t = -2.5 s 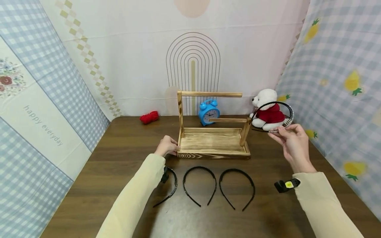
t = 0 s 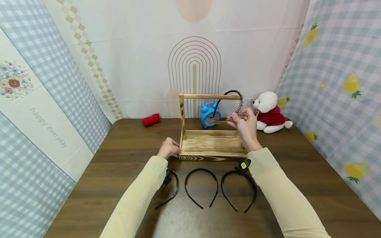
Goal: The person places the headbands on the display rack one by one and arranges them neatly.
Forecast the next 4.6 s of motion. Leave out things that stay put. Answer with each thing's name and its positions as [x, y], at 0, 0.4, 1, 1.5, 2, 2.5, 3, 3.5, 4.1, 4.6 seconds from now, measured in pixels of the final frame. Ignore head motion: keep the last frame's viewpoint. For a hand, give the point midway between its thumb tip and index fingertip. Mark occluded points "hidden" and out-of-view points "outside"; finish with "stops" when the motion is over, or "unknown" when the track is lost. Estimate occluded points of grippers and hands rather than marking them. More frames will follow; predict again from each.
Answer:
black headband with white trim: [236, 92] [226, 93] [213, 95] [203, 95] [195, 96] [191, 96] stops
right hand: [236, 114] [226, 114] [215, 116] [206, 117] [197, 115] [195, 115] [199, 119] [210, 132] [232, 152] [250, 175]

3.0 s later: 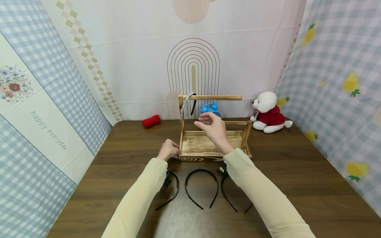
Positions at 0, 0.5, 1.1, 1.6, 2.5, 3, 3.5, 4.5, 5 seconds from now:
black toothed headband: [226, 176] [226, 176] [226, 176] [226, 176] [241, 163] [242, 150] [250, 132] [257, 101] [261, 94]
right hand: [199, 119] [209, 133] [231, 152] [250, 175] [252, 176] [255, 167] [260, 153] [262, 124] [264, 117]

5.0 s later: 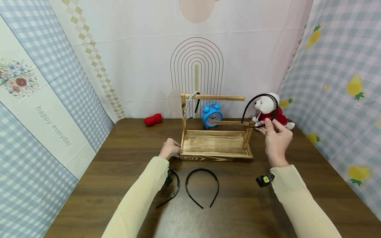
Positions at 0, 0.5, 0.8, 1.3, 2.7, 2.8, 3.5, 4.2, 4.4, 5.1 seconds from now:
black toothed headband: [267, 95] [268, 90] [264, 89] [256, 89] [237, 90] [235, 90] [227, 89] [221, 90] [219, 91] [213, 95]
right hand: [266, 117] [266, 112] [262, 111] [253, 111] [234, 110] [233, 110] [224, 109] [218, 109] [216, 110] [212, 111]

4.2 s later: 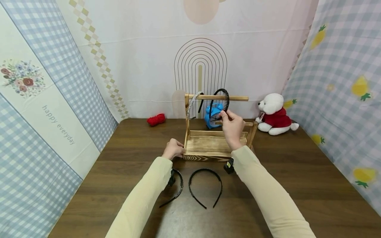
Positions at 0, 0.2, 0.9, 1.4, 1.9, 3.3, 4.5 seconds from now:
black toothed headband: [224, 91] [222, 91] [216, 95] [209, 97] [209, 100] stops
right hand: [222, 109] [220, 110] [215, 112] [209, 112] [206, 114] [222, 177] [222, 177]

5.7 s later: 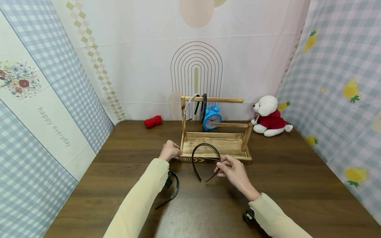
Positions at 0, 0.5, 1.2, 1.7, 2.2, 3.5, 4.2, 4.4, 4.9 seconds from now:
black toothed headband: [207, 144] [211, 136] [214, 125] [215, 121] [217, 121] [228, 120] [233, 120] [235, 120] [240, 122]
right hand: [218, 163] [221, 155] [222, 146] [220, 142] [220, 141] [229, 140] [233, 141] [235, 141] [239, 142]

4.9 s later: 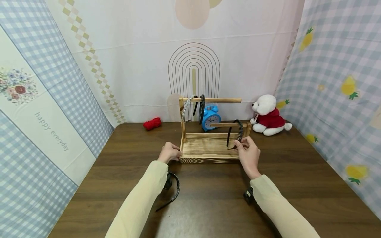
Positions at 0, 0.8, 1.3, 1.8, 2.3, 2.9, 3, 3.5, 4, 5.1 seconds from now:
black headband with silver pattern: [173, 174] [173, 174] [173, 174] [173, 174] [173, 174] [174, 173] [175, 172] [177, 175] [183, 170] [202, 139]
right hand: [238, 142] [243, 142] [240, 147] [207, 170] [182, 185] [185, 180] [186, 183] [189, 187] [196, 181] [210, 161]

